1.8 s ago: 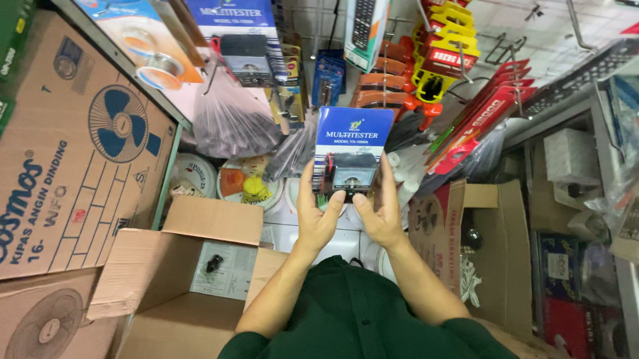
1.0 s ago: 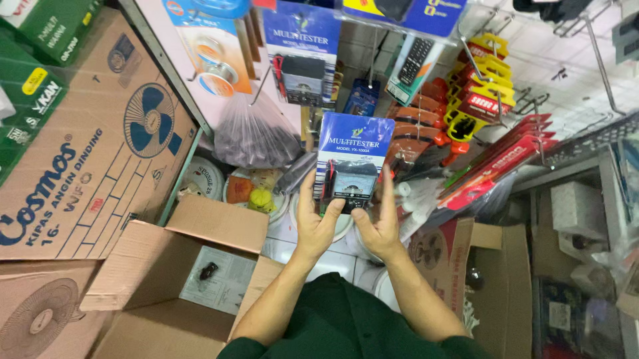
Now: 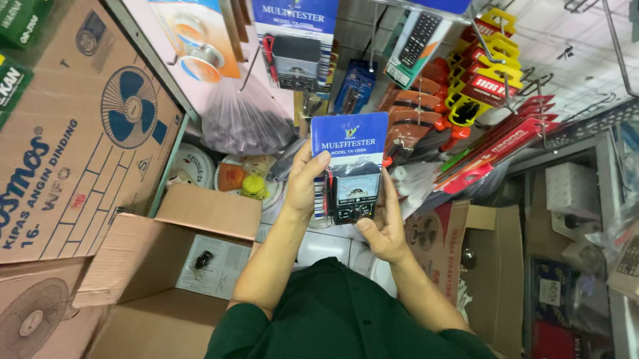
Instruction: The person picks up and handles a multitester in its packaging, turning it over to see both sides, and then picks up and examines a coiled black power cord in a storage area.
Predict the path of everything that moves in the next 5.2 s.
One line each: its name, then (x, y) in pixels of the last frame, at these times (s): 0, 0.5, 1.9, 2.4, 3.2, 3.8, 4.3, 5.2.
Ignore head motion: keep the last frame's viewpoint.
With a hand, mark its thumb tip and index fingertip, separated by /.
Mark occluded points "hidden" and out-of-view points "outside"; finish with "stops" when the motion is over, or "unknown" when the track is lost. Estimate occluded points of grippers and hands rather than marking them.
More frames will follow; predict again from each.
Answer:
multitester in blue packaging: (349, 168) (352, 170) (370, 153) (374, 74) (394, 12) outside outside outside
left hand: (326, 155)/(337, 132) (333, 157)/(346, 140) (331, 158)/(327, 123) (344, 145)/(324, 104) (356, 110)/(344, 68) (353, 69)/(339, 23) (381, 185)/(378, 154) (375, 197)/(379, 191)
right hand: (359, 221)/(381, 169) (365, 222)/(384, 171) (366, 203)/(396, 159) (363, 142)/(409, 92) (379, 109)/(426, 61) (374, 89)/(420, 36) (416, 193)/(396, 161) (415, 203)/(429, 177)

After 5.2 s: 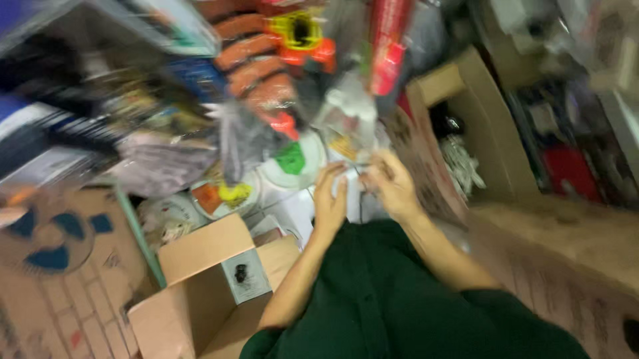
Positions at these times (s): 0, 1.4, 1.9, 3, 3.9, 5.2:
coiled black power cord: hidden (477, 126) (477, 126) (489, 127) (528, 129) (518, 121)
second coiled black power cord: hidden (467, 120) (467, 120) (479, 118) (489, 113) (493, 118)
left hand: (343, 181)/(345, 171) (450, 144)/(459, 133) (448, 129)/(458, 119) (483, 120)/(489, 105) (509, 120)/(515, 113) (512, 133)/(515, 124)
right hand: (378, 181)/(378, 140) (505, 167)/(510, 160) (479, 133)/(495, 124) (492, 128)/(493, 129) (576, 108)/(560, 94) (535, 137)/(543, 131)

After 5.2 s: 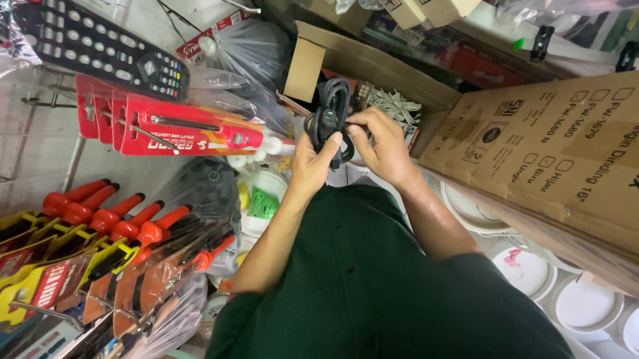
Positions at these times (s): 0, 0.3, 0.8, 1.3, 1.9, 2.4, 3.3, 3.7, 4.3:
coiled black power cord: (335, 118) (337, 121) (336, 124) (339, 128) (337, 129) (334, 131) (332, 129) (335, 126) (331, 110)
left hand: (338, 136)/(335, 125) (335, 139)/(335, 130) (334, 142)/(340, 136) (337, 144)/(342, 140) (334, 141)/(343, 141) (331, 141)/(339, 133) (326, 140)/(337, 138) (329, 139)/(338, 136) (331, 133)/(330, 119)
right hand: (352, 130)/(352, 122) (360, 132)/(355, 121) (358, 132)/(352, 125) (360, 133)/(353, 131) (355, 126)/(353, 125) (349, 135)/(352, 127) (349, 133)/(353, 127) (355, 134)/(353, 141) (346, 137)/(344, 112)

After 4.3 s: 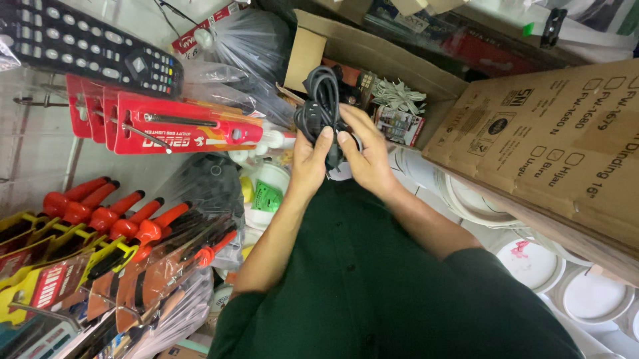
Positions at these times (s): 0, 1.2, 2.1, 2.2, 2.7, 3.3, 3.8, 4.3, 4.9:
coiled black power cord: (326, 108) (321, 114) (324, 113) (319, 114) (306, 147) (228, 190) (16, 154) hidden hidden
second coiled black power cord: (310, 122) (305, 129) (314, 132) (304, 136) (290, 155) (229, 212) (77, 294) outside hidden
left hand: (328, 131)/(326, 116) (322, 130)/(320, 120) (325, 128)/(320, 118) (315, 132)/(312, 119) (306, 149)/(295, 142) (241, 188)/(231, 191) (48, 258)/outside unknown
right hand: (342, 135)/(339, 110) (337, 136)/(333, 112) (343, 128)/(343, 106) (346, 122)/(343, 101) (323, 128)/(313, 132) (280, 192)/(258, 145) (174, 208)/(99, 114) unknown

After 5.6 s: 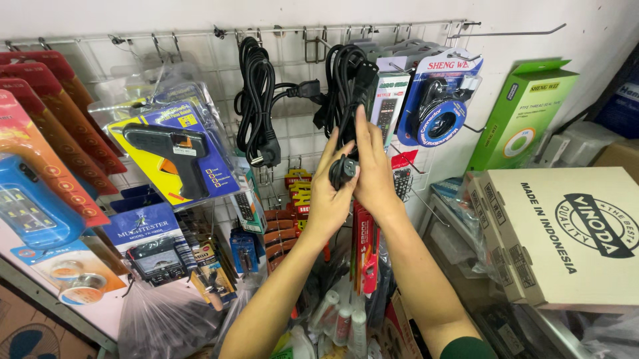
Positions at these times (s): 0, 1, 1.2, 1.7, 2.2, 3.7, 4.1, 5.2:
coiled black power cord: (349, 95) (328, 93) (328, 93) (328, 93) hidden hidden hidden hidden
second coiled black power cord: (342, 173) (310, 179) (297, 247) (346, 337) outside outside stops
left hand: (357, 167)/(353, 142) (328, 167)/(324, 146) (312, 231)/(318, 216) (353, 325)/(352, 319) (326, 340)/(344, 336) outside/(317, 336) outside/(311, 342) outside/(305, 343)
right hand: (349, 158)/(364, 108) (326, 169)/(338, 117) (342, 222)/(349, 185) outside/(362, 323) outside (350, 355)/(349, 338) outside outside

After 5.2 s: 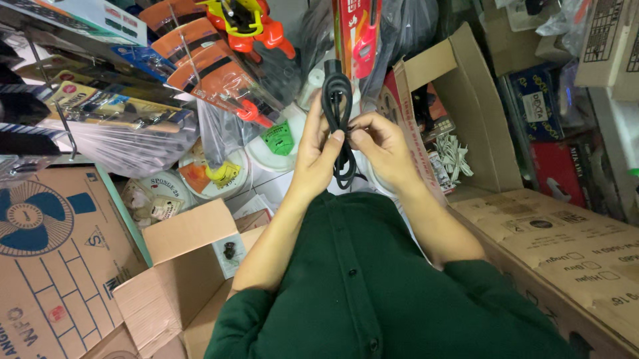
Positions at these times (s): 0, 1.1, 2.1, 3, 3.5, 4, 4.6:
second coiled black power cord: (338, 126) (338, 118) (341, 123) (322, 119) (344, 116) (368, 136) (367, 99)
left hand: (340, 136)/(323, 91) (332, 126)/(341, 119) (345, 135)/(353, 121) (322, 121)/(328, 105) (350, 138)/(348, 122) (368, 151)/(374, 142) (383, 121)/(379, 87)
right hand: (357, 134)/(352, 131) (347, 132)/(348, 127) (345, 140)/(352, 134) (450, 111)/(375, 81) (352, 131)/(355, 95) (419, 100)/(389, 96) (383, 157)/(405, 93)

